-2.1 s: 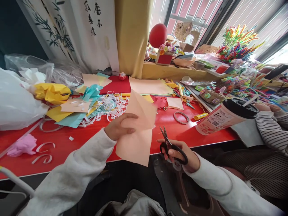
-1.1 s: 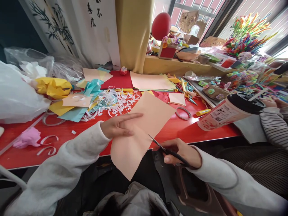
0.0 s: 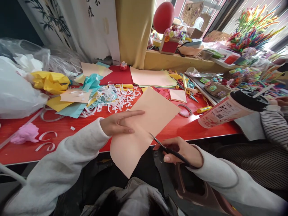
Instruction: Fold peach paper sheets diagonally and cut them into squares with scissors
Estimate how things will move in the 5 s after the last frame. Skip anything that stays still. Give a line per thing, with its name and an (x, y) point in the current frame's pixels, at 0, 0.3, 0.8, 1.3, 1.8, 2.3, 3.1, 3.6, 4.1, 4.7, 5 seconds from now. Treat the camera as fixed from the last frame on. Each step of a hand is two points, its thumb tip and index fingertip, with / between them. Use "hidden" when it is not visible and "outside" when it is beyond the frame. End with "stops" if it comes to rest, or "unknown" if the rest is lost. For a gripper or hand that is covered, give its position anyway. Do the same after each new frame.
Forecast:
black-handled scissors: (165, 149) (166, 149) (166, 148) (165, 150) (164, 151) (164, 149) (165, 151) (163, 151) (164, 153) (161, 153) (160, 154)
small peach paper sheet: (140, 131) (140, 131) (140, 131) (140, 132) (139, 133) (140, 131) (138, 135) (137, 136) (138, 136) (138, 138) (137, 138)
left hand: (135, 132)/(144, 112) (135, 132)/(144, 113) (134, 132)/(144, 114) (135, 133)/(143, 114) (134, 134)/(144, 115) (134, 133)/(145, 114) (134, 134)/(144, 118) (133, 135)/(144, 118) (135, 135)/(145, 118) (136, 138)/(146, 121) (137, 138)/(146, 122)
right hand: (162, 160)/(155, 152) (162, 162)/(157, 154) (162, 162)/(162, 155) (161, 166)/(161, 157) (160, 165)/(163, 159) (160, 164)/(164, 159) (156, 162)/(158, 159) (155, 161)/(158, 161) (157, 163)/(158, 162) (153, 160)/(155, 162) (151, 162)/(155, 162)

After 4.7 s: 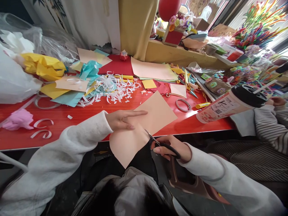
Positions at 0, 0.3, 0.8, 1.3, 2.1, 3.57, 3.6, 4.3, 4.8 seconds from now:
black-handled scissors: (159, 143) (159, 144) (158, 144) (158, 144) (158, 143) (157, 142) (157, 142) (154, 139) (153, 138)
small peach paper sheet: (137, 128) (137, 129) (137, 130) (136, 130) (136, 132) (136, 136) (136, 136) (137, 139) (137, 140)
left hand: (136, 128)/(147, 112) (137, 128)/(147, 113) (136, 129)/(147, 114) (135, 130)/(146, 113) (136, 131)/(146, 115) (137, 133)/(147, 115) (137, 133)/(147, 115) (137, 135)/(149, 117) (138, 137)/(149, 118)
right hand: (152, 150)/(153, 152) (150, 151)/(153, 152) (149, 151)/(151, 152) (149, 152)/(157, 153) (150, 152)/(156, 152) (147, 149)/(146, 147) (147, 149)/(146, 147) (146, 149)/(153, 147) (145, 147)/(153, 148)

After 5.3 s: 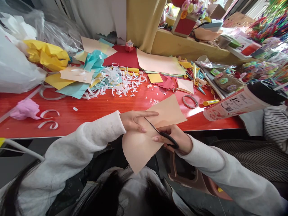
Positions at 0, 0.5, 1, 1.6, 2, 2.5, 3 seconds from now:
black-handled scissors: (161, 133) (161, 132) (159, 131) (166, 136) (176, 125) (178, 116) (166, 111)
small peach paper sheet: (143, 137) (142, 139) (141, 141) (134, 137) (119, 127) (142, 118) (145, 92)
creased peach paper square: hidden hidden hidden (158, 110) (158, 110) (156, 114) (150, 105)
right hand: (152, 141)/(157, 141) (153, 139)/(158, 141) (151, 138)/(157, 141) (161, 144)/(164, 143) (170, 126)/(167, 121) (172, 122)/(180, 109) (167, 114)/(167, 102)

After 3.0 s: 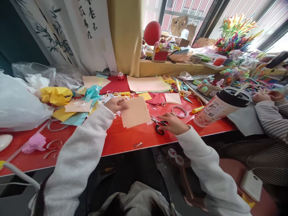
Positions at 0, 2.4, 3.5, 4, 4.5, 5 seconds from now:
small peach paper sheet: (135, 112) (172, 97) stops
large peach paper sheet: (148, 84) hidden (153, 65) (153, 106) (157, 132) (120, 147)
right hand: (158, 128)/(156, 117) (172, 87)/(172, 87) (172, 82)/(168, 85) (167, 90)/(165, 86) (181, 103)/(179, 88) (140, 186)/(133, 170)

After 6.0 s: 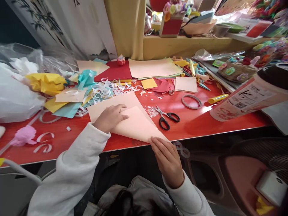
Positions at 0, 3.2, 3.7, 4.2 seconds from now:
left hand: (127, 114)/(126, 108) (148, 133)/(151, 119) stops

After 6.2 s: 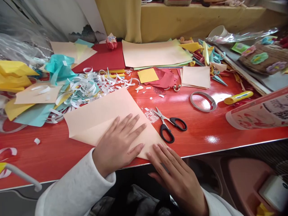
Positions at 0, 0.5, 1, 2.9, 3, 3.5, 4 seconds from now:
large peach paper sheet: (112, 119) (112, 121) (112, 122) (107, 122) (108, 121) (109, 126) (110, 130)
left hand: (141, 144)/(146, 124) (154, 190)/(153, 166) (134, 175)/(131, 153) (88, 176)/(76, 147) (89, 175)/(76, 146) (88, 182)/(72, 148) (84, 195)/(93, 192)
right hand: (151, 172)/(148, 154) (154, 169)/(149, 153) (154, 167)/(147, 153) (130, 178)/(127, 155) (154, 171)/(146, 153) (201, 179)/(189, 161) (174, 176)/(161, 166)

